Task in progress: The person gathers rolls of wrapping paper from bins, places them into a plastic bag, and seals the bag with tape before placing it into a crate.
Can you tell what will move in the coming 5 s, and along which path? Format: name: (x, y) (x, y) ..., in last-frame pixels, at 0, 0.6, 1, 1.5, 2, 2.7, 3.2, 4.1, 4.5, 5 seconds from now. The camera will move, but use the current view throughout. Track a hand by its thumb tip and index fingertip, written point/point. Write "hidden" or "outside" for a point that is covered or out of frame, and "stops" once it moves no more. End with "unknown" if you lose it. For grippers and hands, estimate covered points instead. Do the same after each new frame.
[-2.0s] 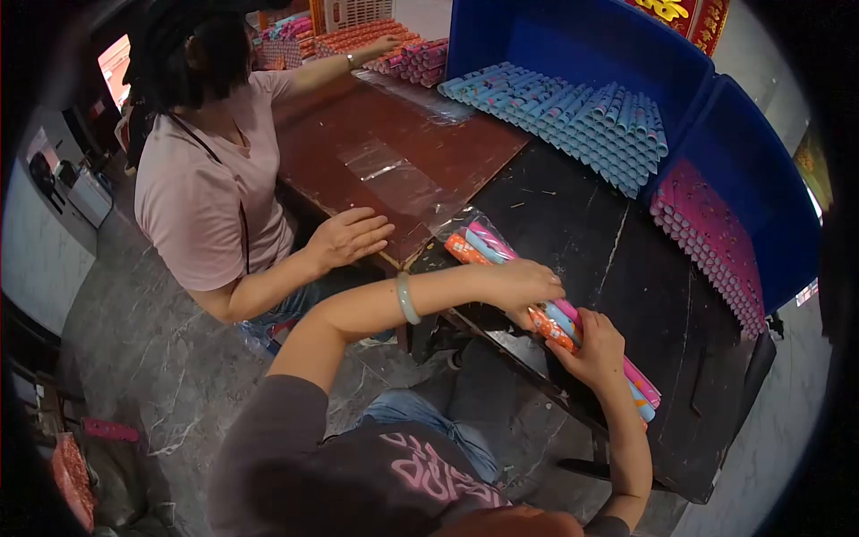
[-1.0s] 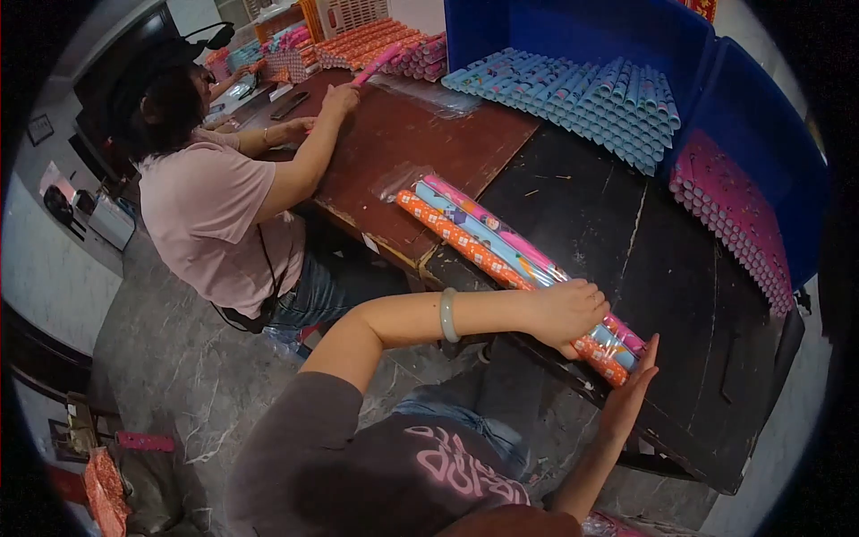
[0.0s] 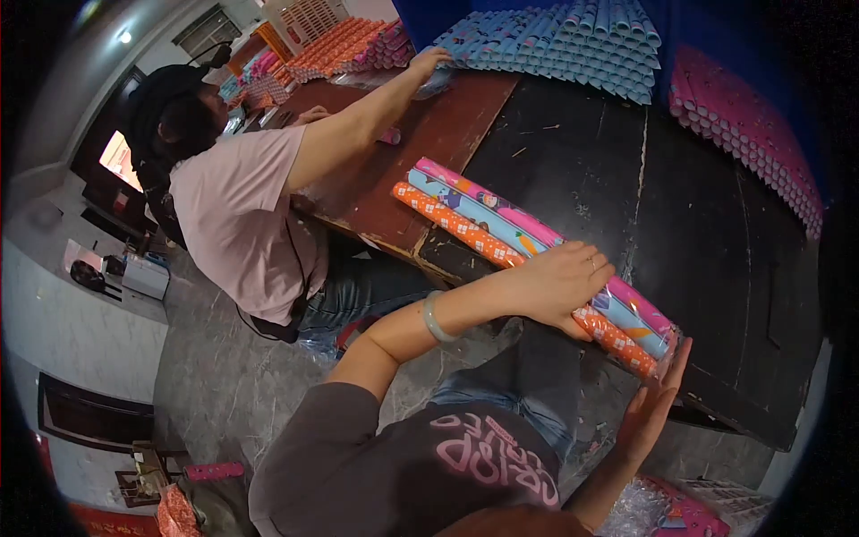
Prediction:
bundle of three wrapping paper rolls (orange, blue, pink): (540, 258) (565, 284) (568, 282) (541, 258) (535, 254) (534, 254) (533, 254) (540, 282) (553, 301) (580, 334)
clear plastic sleeve bag: (548, 263) (579, 304) (581, 301) (561, 275) (555, 272) (569, 283) (558, 273) (555, 298) (577, 329) (595, 360)
left hand: (582, 338)/(611, 270) (599, 368)/(642, 308) (594, 353)/(632, 266) (536, 259)/(531, 204) (535, 260)/(530, 205) unknown

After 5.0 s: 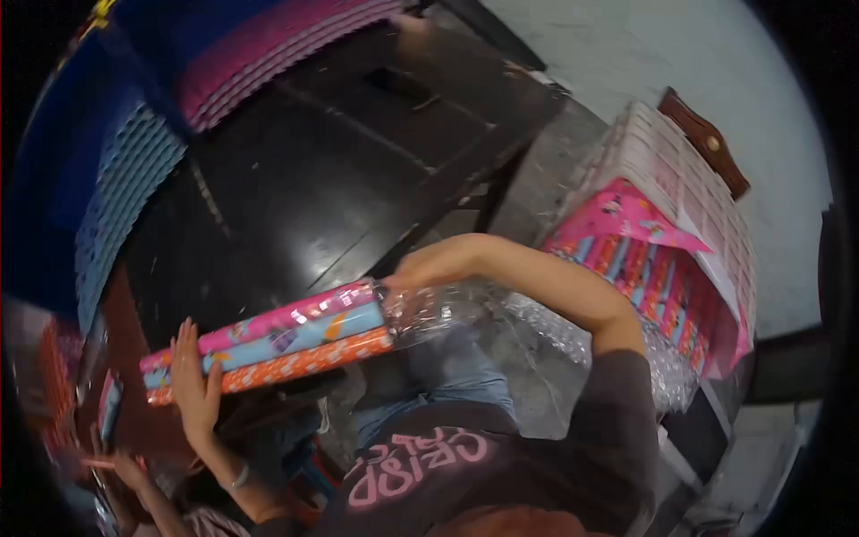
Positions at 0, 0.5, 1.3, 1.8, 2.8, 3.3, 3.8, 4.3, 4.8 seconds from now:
bundle of three wrapping paper rolls (orange, blue, pink): (268, 346) (370, 376) (607, 367) (606, 244) hidden hidden hidden hidden hidden
clear plastic sleeve bag: (302, 337) (399, 374) (601, 385) (598, 254) hidden hidden hidden hidden hidden
bundle of three wrapping paper rolls (orange, blue, pink): hidden hidden hidden hidden (114, 399) (114, 399) (129, 405) (134, 390) (148, 385)
left hand: (215, 361)/(192, 327) (257, 416)/(285, 392) (613, 377)/(613, 375) (576, 278)/(578, 274) (380, 310)/(395, 300) (332, 394)/(338, 371) (215, 461)/(204, 453) (195, 444)/(166, 428) (187, 380)/(145, 347)
right hand: (390, 292)/(405, 316) (473, 390)/(480, 392) (554, 478)/(555, 479) (574, 273)/(568, 285) (614, 279)/(615, 268) (440, 297)/(428, 281) (174, 384)/(125, 353) (168, 374)/(141, 342) (184, 364)/(154, 336)

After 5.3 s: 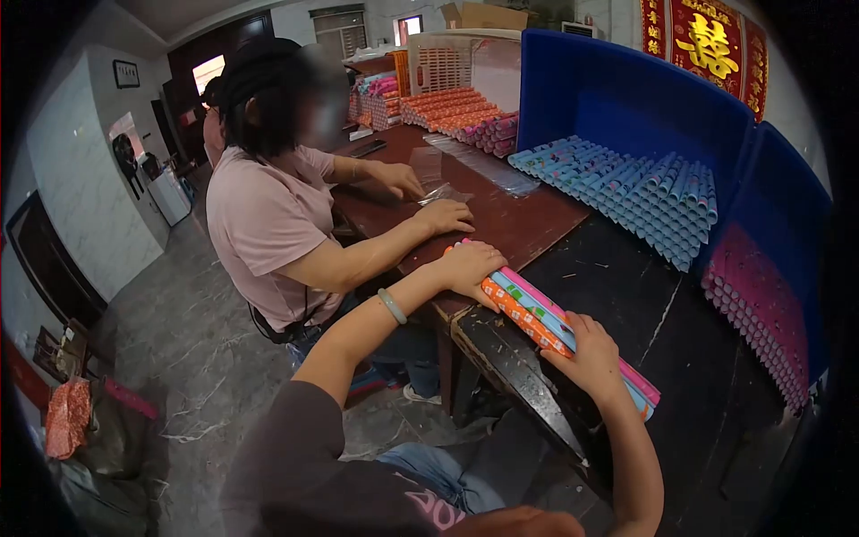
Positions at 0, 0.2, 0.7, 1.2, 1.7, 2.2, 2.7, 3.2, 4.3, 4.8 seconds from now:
bundle of three wrapping paper rolls (orange, blue, pink): (542, 317) (541, 315) (527, 314) (532, 311) (520, 306) (493, 305) (491, 306) (503, 306) (532, 312) (547, 329)
left hand: (493, 312)/(504, 267) (493, 312)/(500, 268) (495, 312)/(499, 269) (492, 305)/(499, 265) (489, 306)/(489, 269) (476, 312)/(476, 269) (468, 303)/(472, 268) (471, 300)/(475, 263) (491, 307)/(506, 263) (507, 334)/(521, 281)
right hand: (549, 354)/(572, 314) (549, 354)/(571, 315) (547, 353)/(571, 313) (545, 352)/(569, 313) (543, 355)/(564, 312) (535, 356)/(556, 310) (529, 357)/(549, 311) (529, 352)/(549, 309) (552, 358)/(574, 317) (569, 377)/(592, 334)

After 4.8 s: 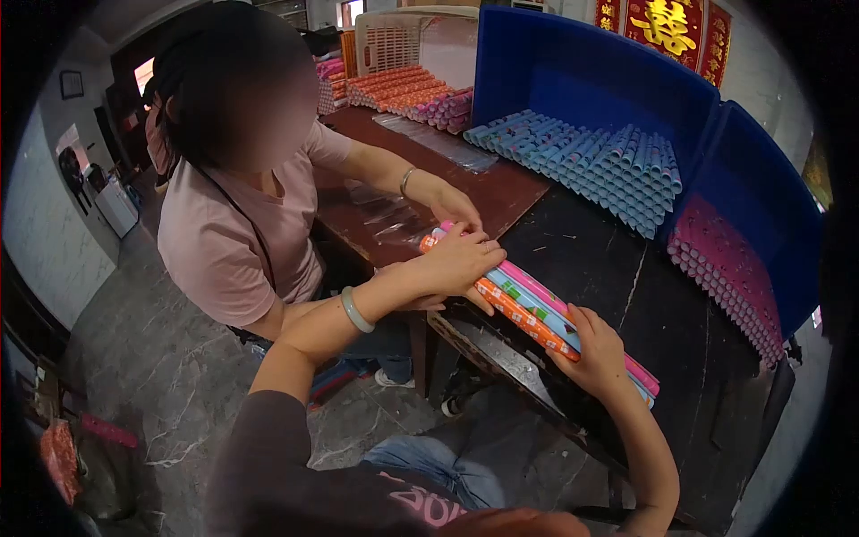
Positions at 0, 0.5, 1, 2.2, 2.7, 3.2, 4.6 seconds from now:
bundle of three wrapping paper rolls (orange, blue, pink): (536, 307) (569, 351) (572, 360) (488, 297) (497, 308) (556, 350) (555, 351)
clear plastic sleeve bag: (389, 219) (389, 219) (412, 229) (482, 290) (497, 311) (560, 354) (569, 365)
left hand: (487, 315)/(496, 259) (530, 361)/(547, 306) (504, 334)/(536, 300) (563, 393)/(587, 355) (511, 356)/(530, 301) (594, 435)/(622, 392) (542, 309)/(546, 291)
right hand: (556, 352)/(575, 308) (584, 396)/(605, 350) (601, 413)/(622, 364) (613, 396)/(620, 372) (619, 406)/(633, 380) (642, 460)/(659, 437) (656, 469)/(654, 456)

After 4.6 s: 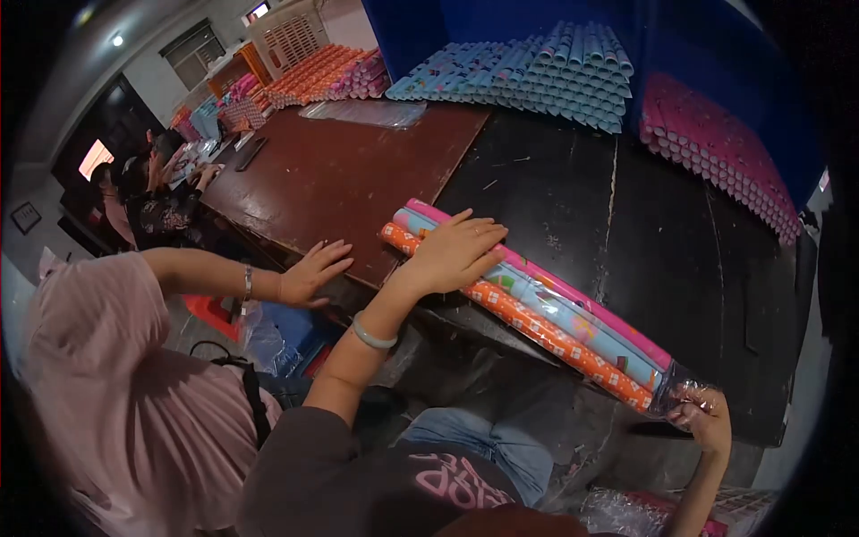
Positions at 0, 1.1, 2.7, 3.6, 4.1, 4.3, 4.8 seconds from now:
bundle of three wrapping paper rolls (orange, blue, pink): (530, 298) (519, 294) hidden (539, 304) (548, 304) (547, 306) (540, 314)
clear plastic sleeve bag: (550, 309) (532, 303) (550, 313) (559, 316) (573, 320) (575, 322) (568, 336)
right hand: (685, 404)/(681, 388) (657, 379)/(653, 395) (666, 357)/(664, 373) (646, 397)/(641, 403) (695, 419)/(680, 382) (670, 410)/(671, 372) (651, 432)/(659, 402)

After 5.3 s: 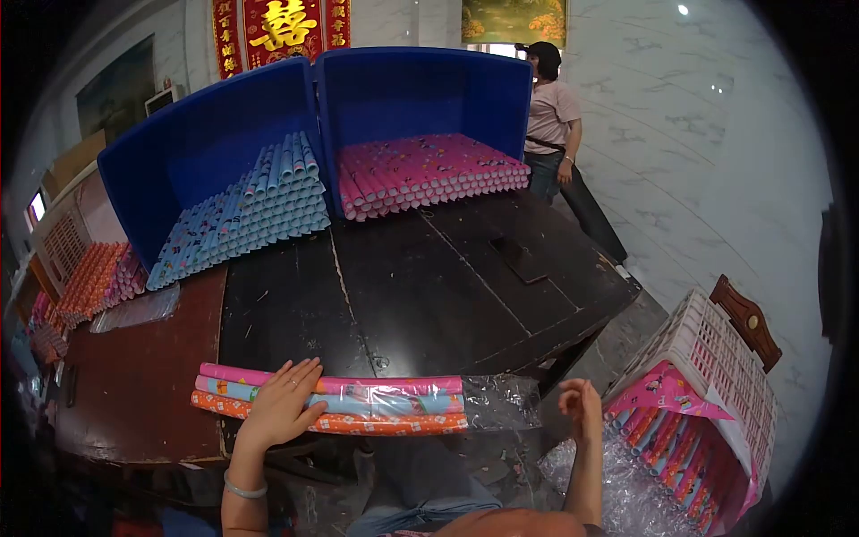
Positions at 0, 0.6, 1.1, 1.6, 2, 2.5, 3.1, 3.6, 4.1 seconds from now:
bundle of three wrapping paper rolls (orange, blue, pink): (329, 401) (346, 413) (355, 417) (344, 420) (364, 432) (538, 476) (630, 506) (650, 438) (659, 427)
clear plastic sleeve bag: (369, 404) (381, 420) (384, 425) (368, 427) (386, 445) (542, 492) (617, 524) (640, 450) (651, 437)
left hand: (324, 405)/(317, 369) (331, 412)/(331, 375) (335, 416)/(337, 377) (320, 487)/(335, 468) (366, 457)/(381, 442) outside/(567, 521) (630, 516)/(630, 518) (614, 473)/(614, 476) (579, 483)/(585, 482)
right hand: (579, 384)/(560, 389) (539, 411)/(539, 416) (495, 425)/(491, 416) (494, 464)/(493, 466) (519, 511)/(515, 509) outside outside (612, 476)/(605, 477) (641, 444)/(630, 442)

